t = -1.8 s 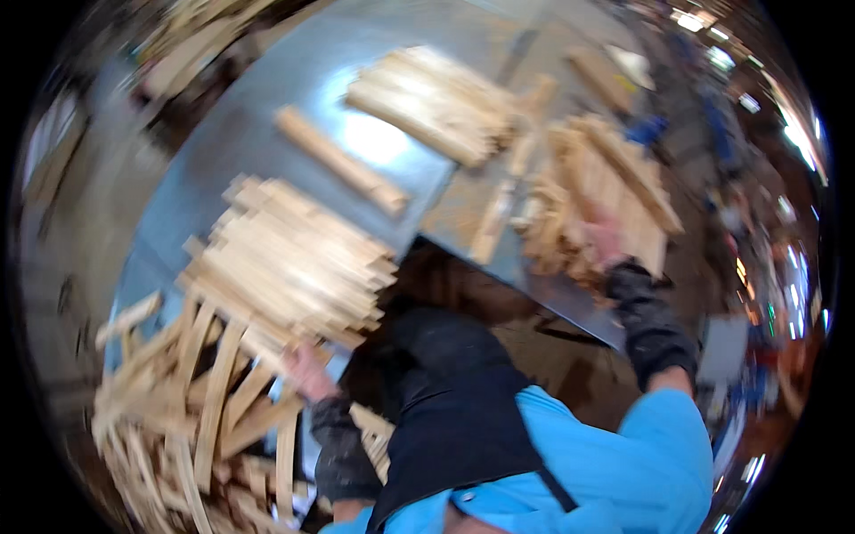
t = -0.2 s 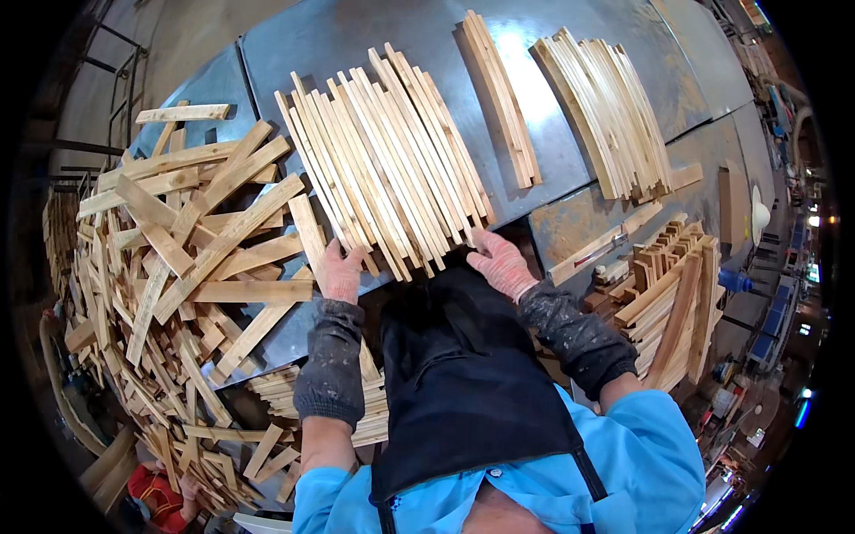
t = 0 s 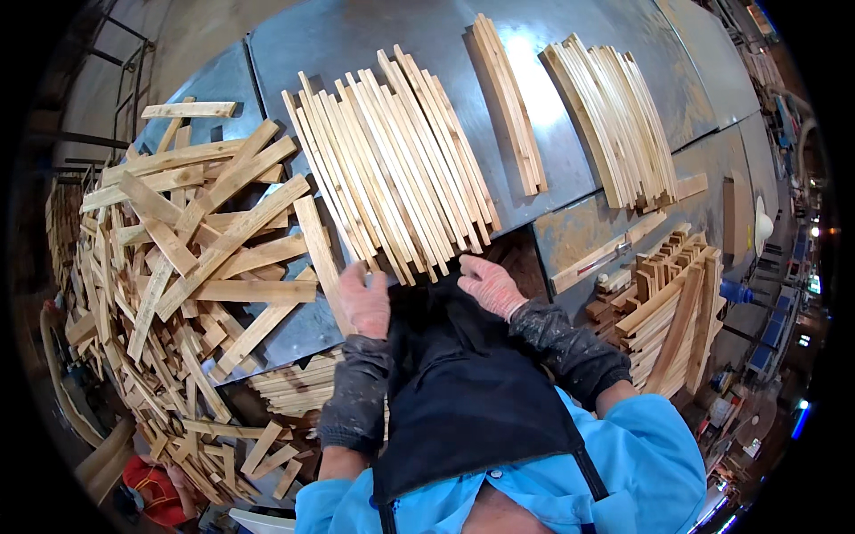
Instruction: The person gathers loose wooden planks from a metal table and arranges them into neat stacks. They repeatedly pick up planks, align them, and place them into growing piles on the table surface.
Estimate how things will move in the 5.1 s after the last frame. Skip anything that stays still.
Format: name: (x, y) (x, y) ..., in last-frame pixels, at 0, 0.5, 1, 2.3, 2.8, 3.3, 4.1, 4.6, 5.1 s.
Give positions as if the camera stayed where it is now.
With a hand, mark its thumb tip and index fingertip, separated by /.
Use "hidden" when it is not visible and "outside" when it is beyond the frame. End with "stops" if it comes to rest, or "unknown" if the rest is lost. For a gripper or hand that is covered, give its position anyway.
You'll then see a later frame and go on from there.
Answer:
tan wooden plank: hidden hidden hidden (406, 202) (389, 155) (411, 204) (666, 312) (673, 300) (677, 302)
left hand: (380, 274)/(363, 261) (416, 269)/(393, 235) (408, 261)/(394, 237) (432, 272)/(417, 265) (454, 249)/(412, 230) (461, 314)/(460, 272) (471, 326)/(468, 303) (463, 329)/(456, 307) (448, 331)/(441, 311)
right hand: (460, 281)/(462, 260) (433, 241)/(433, 223) (360, 109)/(361, 94) (328, 82)/(324, 59) (428, 223)/(431, 203) (461, 238)/(448, 227) (649, 375)/(664, 362) (654, 363)/(675, 354) (666, 359)/(690, 349)

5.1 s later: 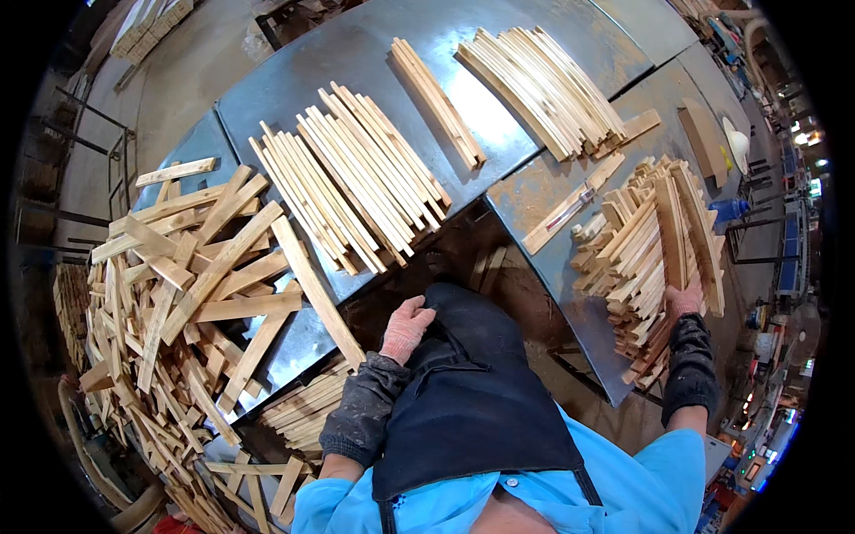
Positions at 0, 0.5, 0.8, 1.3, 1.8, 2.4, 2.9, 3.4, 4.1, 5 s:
tan wooden plank: (671, 238) (679, 267) stops
orange-brown wooden plank: hidden hidden hidden (404, 156) (404, 156) (408, 152) (408, 148) (407, 142) (418, 139) (418, 139)
knotty brown wooden plank: hidden hidden hidden hidden hidden hidden hidden hidden (396, 146) (473, 105)
left hand: (433, 313)/(424, 299) (420, 318)/(410, 308) (409, 336)/(399, 328) (423, 318)/(411, 313) (426, 303)/(415, 300) (418, 295)/(409, 292) (342, 267)/(332, 268) (336, 261)/(325, 261) (384, 284)/(375, 276) (322, 234)/(303, 240)
right hand: (675, 287)/(697, 269) (506, 240)/(512, 212) (437, 242)/(451, 194) (436, 234)/(444, 190) (442, 194)/(449, 183) (448, 208)/(446, 194) (452, 199)/(450, 187) (438, 206)/(441, 186) (422, 205)/(433, 189) (514, 156)/(516, 141)

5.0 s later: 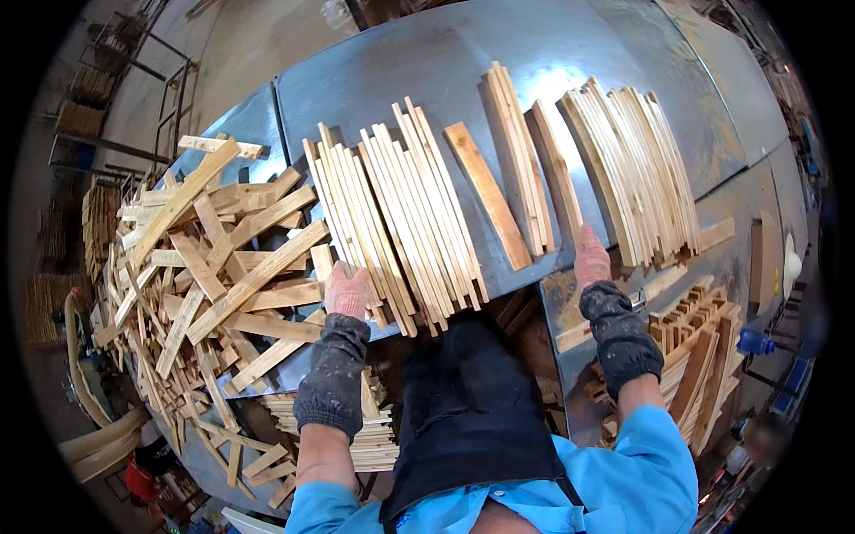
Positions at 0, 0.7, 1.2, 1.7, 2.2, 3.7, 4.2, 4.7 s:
orange-brown wooden plank: (489, 195) (486, 197) (468, 200) (465, 215) hidden hidden hidden hidden
golden wooden plank: hidden hidden hidden (357, 217) (367, 221) (498, 294) (662, 357) (677, 392)
left hand: (362, 270)/(342, 265) (368, 266)/(349, 253) (387, 302)/(364, 263) (394, 298)/(370, 261) (392, 304)/(369, 262) (430, 366)/(419, 332) (369, 313)/(368, 296) (363, 289)/(345, 272)
right hand: (582, 242)/(590, 223) (492, 214)/(505, 186) (473, 213)/(485, 195) (342, 157)/(336, 142) (343, 152)/(335, 142) (489, 306)/(488, 282) (630, 379)/(640, 365) (660, 431)/(677, 422)

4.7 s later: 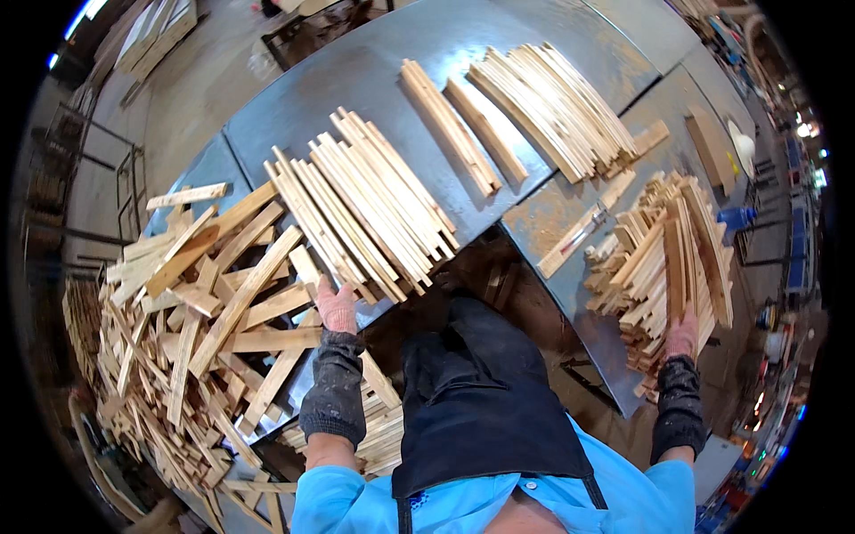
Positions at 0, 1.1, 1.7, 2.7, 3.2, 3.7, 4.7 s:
pale wooden plank: hidden hidden hidden hidden (327, 231) (324, 233) (421, 143)
left hand: (347, 283)/(326, 275) (350, 270)/(327, 265) (359, 266)/(342, 255) (342, 253)/(334, 253) (351, 261)/(346, 264) (339, 261)/(328, 256) (355, 260)/(345, 257)
right hand: (680, 318)/(692, 303) (484, 223)/(485, 207) (450, 230)/(451, 212) (430, 184)/(435, 176) (421, 177)/(427, 163) (325, 252)/(330, 244) (443, 175)/(451, 164)

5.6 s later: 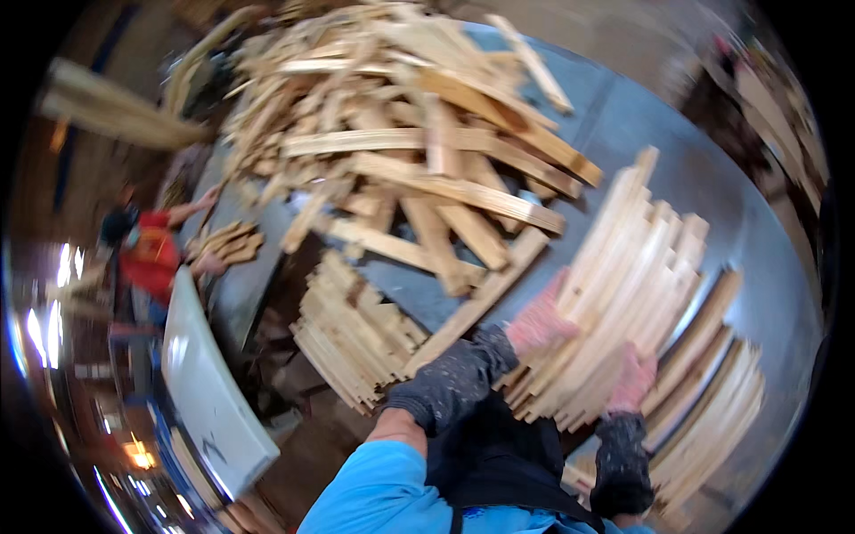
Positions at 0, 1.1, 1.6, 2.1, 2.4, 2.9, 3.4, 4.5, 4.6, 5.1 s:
large bundle of pale planks: (612, 296) (260, 290) (240, 245) (241, 238) (241, 238) hidden hidden hidden hidden hidden
wide bundle of yellowish planks: (711, 427) (711, 427) (711, 427) (711, 427) (711, 427) (711, 427) (711, 427) (705, 386) (704, 370) (694, 370)
small bundle of planks: (692, 340) (692, 340) (692, 340) (692, 340) (692, 340) (692, 340) (696, 323) (676, 276) stops
knotty brown wooden plank: (688, 387) (688, 387) (688, 387) (688, 387) (688, 387) (688, 387) (693, 345) (662, 306) stops
pale wooden plank: hidden hidden hidden hidden (658, 341) (658, 341) (661, 327) (665, 263) stops
left hand: (573, 328)/(562, 266) (279, 312)/(275, 316) (243, 263)/(253, 259) (328, 320)/(339, 323) (381, 335)/(395, 331) (566, 370)/(564, 357) (643, 356)/(642, 331) (681, 383)/(679, 358) (683, 356)/(679, 325) (672, 342)/(666, 307)
right hand: (635, 344)/(638, 338) (267, 270)/(281, 251) (230, 281)/(226, 263) (342, 371)/(356, 361) (374, 377)/(388, 368) (561, 389)/(564, 376) (656, 370)/(657, 369) (696, 437)/(686, 442) (686, 428)/(678, 432) (678, 423)/(676, 423)

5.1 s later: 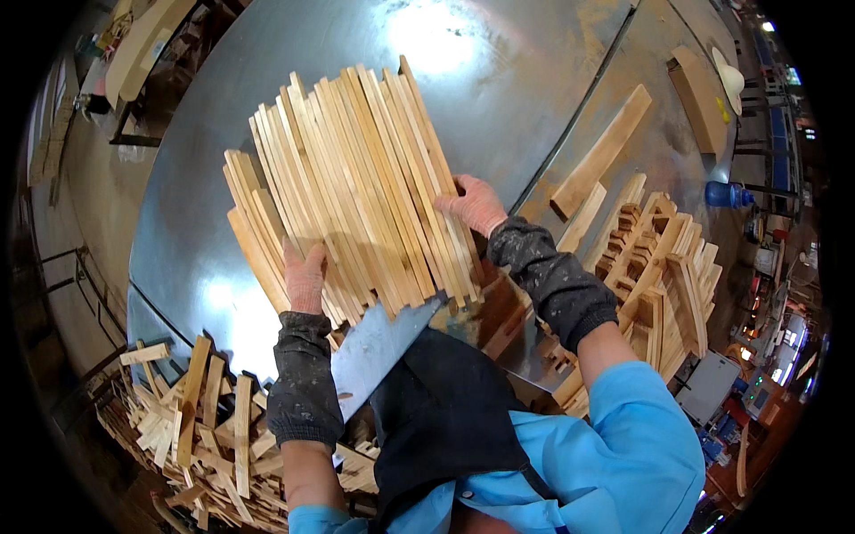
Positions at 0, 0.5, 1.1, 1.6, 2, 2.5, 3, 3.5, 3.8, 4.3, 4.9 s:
long yellowish plank: hidden hidden (437, 196) (431, 200) (432, 196) (184, 259) (221, 257) (223, 275) stops
left hand: (323, 247)/(296, 239) (315, 251)/(288, 235) (424, 340)/(421, 330) (429, 328)/(427, 318) (466, 297)/(440, 269) (234, 325)/(230, 320) (242, 313)/(227, 306) (344, 321)/(335, 311) (353, 323)/(333, 303) (327, 325)/(309, 312) (336, 303)/(342, 301)
right hand: (439, 201)/(450, 183) (437, 208)/(446, 191) (469, 299)/(477, 294) (461, 299)/(462, 297) (455, 353)/(461, 333) (402, 360)/(405, 333) (403, 366)/(408, 342) (404, 360)/(407, 337) (406, 361)/(410, 340) (403, 359)/(407, 337) (404, 354)/(407, 333)

